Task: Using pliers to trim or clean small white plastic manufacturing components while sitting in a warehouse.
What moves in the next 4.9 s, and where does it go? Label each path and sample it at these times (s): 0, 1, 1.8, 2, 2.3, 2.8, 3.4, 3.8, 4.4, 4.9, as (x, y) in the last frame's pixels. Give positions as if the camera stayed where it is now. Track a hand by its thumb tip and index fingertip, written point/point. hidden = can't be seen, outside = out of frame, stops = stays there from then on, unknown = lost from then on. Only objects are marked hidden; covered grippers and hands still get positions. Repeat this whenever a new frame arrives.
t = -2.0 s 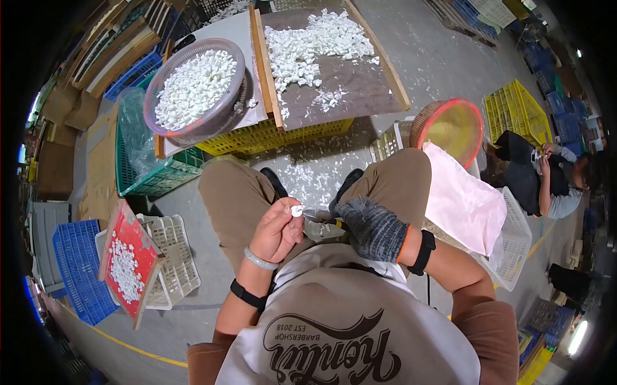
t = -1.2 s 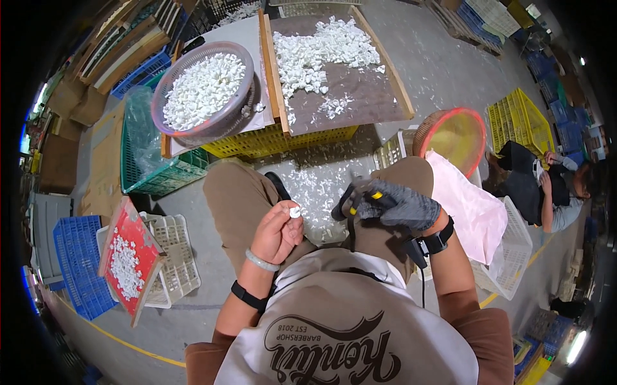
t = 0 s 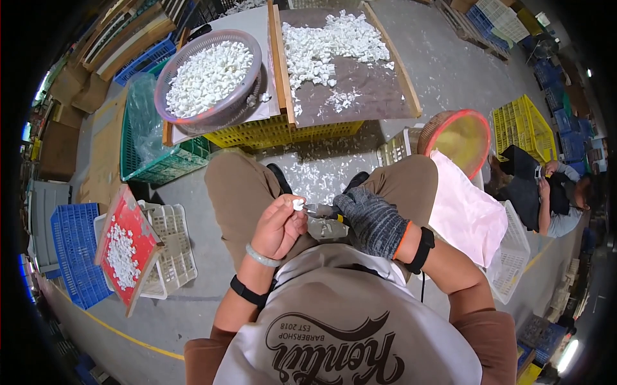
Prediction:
pliers with black and yellow handles: (331, 213) (330, 213) (330, 214) (331, 213) (330, 214) (332, 212) (335, 214) (334, 214) (335, 218) (330, 227)
small white plastic component: (298, 204) (304, 207) (304, 206) (304, 207) (303, 207) (305, 205) (305, 206) (304, 205) (309, 208) (311, 211)
right hand: (352, 224)/(340, 207) (352, 221)/(344, 211) (353, 224)/(344, 212) (356, 222)/(346, 211) (353, 225)/(345, 214) (354, 222)/(346, 209) (354, 225)/(347, 212) (351, 225)/(346, 214) (356, 232)/(348, 216) (352, 235)/(343, 227)

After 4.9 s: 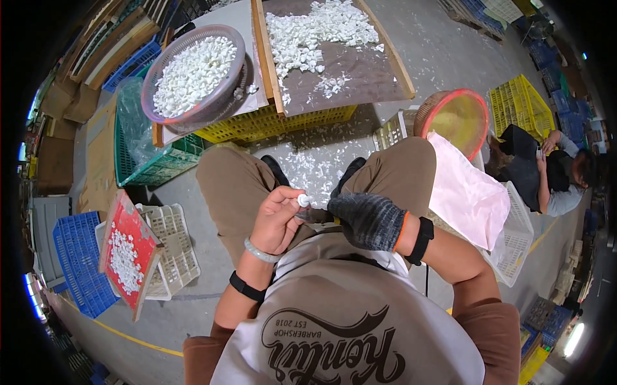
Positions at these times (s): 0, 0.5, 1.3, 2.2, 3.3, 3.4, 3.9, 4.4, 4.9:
pliers with black and yellow handles: (325, 216) (341, 195) (347, 180) (338, 81) (310, 47) (308, 50) (313, 60) (324, 77) (321, 118)
small white plastic component: (304, 200) (291, 190) hidden hidden hidden hidden hidden hidden hidden
left hand: (296, 199)/(301, 193) (286, 191)/(295, 182) (254, 143)/(263, 136) (281, 172)/(291, 169) (258, 175)/(264, 172) (257, 175)/(264, 173) (261, 173)/(266, 171) (268, 173)/(272, 170) (295, 160)/(297, 148)
right hand: (349, 223)/(339, 215) (355, 215)/(346, 199) (352, 202)/(345, 194) (337, 95)/(336, 93) (319, 54)/(314, 42) (317, 60)/(310, 48) (321, 71)/(317, 63) (328, 84)/(330, 76) (314, 133)/(314, 128)

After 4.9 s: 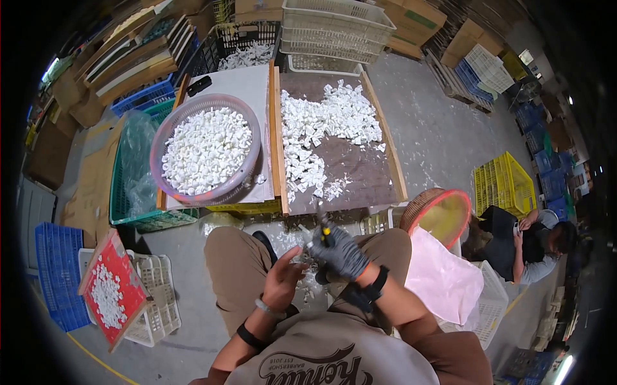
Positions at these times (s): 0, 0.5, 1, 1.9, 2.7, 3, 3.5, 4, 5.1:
pliers with black and yellow handles: (324, 228) (337, 267) (338, 288) (354, 274) (380, 289) (357, 303) (326, 305) (331, 305) (328, 299)
small white plastic component: hidden (296, 273) (299, 303) (305, 309) (306, 310) (296, 297) (302, 294) (304, 298) (300, 294)
left hand: (298, 265)/(300, 252) (290, 275)/(297, 267) (294, 304)/(296, 292) (300, 312)/(305, 303) (300, 314)/(305, 303) (288, 296)/(295, 288) (292, 290)/(300, 285) (296, 293)/(302, 289) (292, 290)/(297, 286)
right hand: (316, 242)/(316, 236) (330, 289)/(328, 283) (337, 314)/(333, 303) (352, 292)/(347, 283) (374, 302)/(370, 290) (357, 320)/(348, 311) (334, 326)/(326, 310) (341, 324)/(328, 307) (335, 314)/(334, 304)

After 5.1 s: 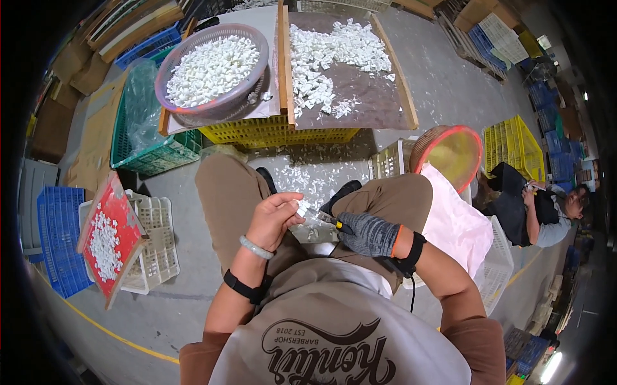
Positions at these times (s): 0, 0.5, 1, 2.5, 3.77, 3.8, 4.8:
pliers with black and yellow handles: (334, 221) (333, 221) (330, 218) (340, 215) (342, 228) (342, 228) (338, 233)
left hand: (294, 203)/(300, 199) (290, 200)/(298, 205) (298, 203)/(300, 213) (300, 209)/(302, 213) (296, 217)/(302, 207) stops
right hand: (341, 239)/(341, 228) (343, 243)/(341, 217) (348, 230)/(342, 212) (354, 228)/(347, 218) (343, 251)/(335, 234) (343, 251)/(334, 236) (342, 252)/(343, 240)

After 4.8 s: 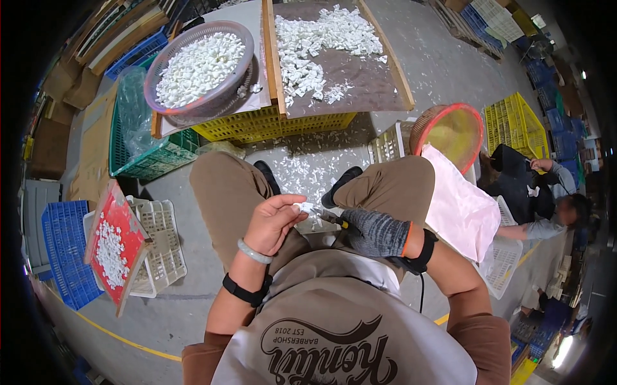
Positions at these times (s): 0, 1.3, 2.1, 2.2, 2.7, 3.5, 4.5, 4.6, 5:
pliers with black and yellow handles: (338, 220) (336, 220) (338, 214) (335, 214) (330, 212) stops
left hand: (295, 209)/(301, 200) (295, 208)/(301, 203) (294, 206)/(299, 202) (290, 202)/(298, 199) (292, 200)/(302, 204) (286, 200)/(299, 202) (298, 209)/(301, 203) stops
right hand: (343, 240)/(343, 227) (339, 239)/(343, 224) (345, 235)/(344, 223) (346, 235)/(345, 218) (347, 225)/(343, 208) (350, 228)/(343, 210) (344, 229)/(346, 208) stops

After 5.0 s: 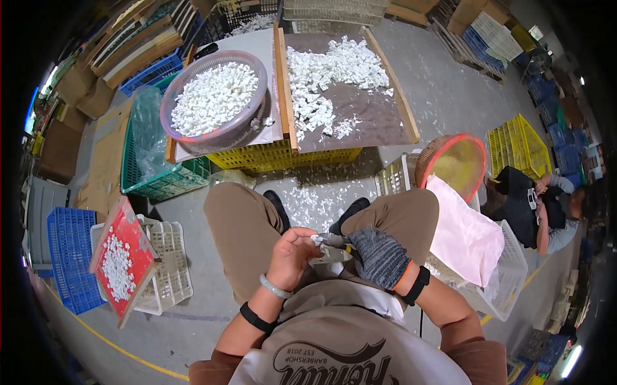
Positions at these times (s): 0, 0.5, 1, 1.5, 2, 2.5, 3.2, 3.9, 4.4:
pliers with black and yellow handles: (340, 243) (342, 243) (340, 245) (341, 250) (341, 250) (341, 249) (342, 251) (339, 256) (345, 255)
left hand: (310, 240)/(313, 239) (299, 233)/(308, 235) (303, 238)/(312, 239) (305, 241)/(312, 234) (308, 242)/(315, 235) (309, 240)/(316, 236) (307, 239)/(314, 234) stops
right hand: (351, 263)/(352, 239) (351, 265)/(349, 244) (363, 256)/(356, 242) (360, 264)/(356, 254) (361, 259)/(355, 245) (363, 255)/(357, 243) (357, 264)/(355, 253) (353, 271)/(348, 261) (357, 269)/(353, 261)

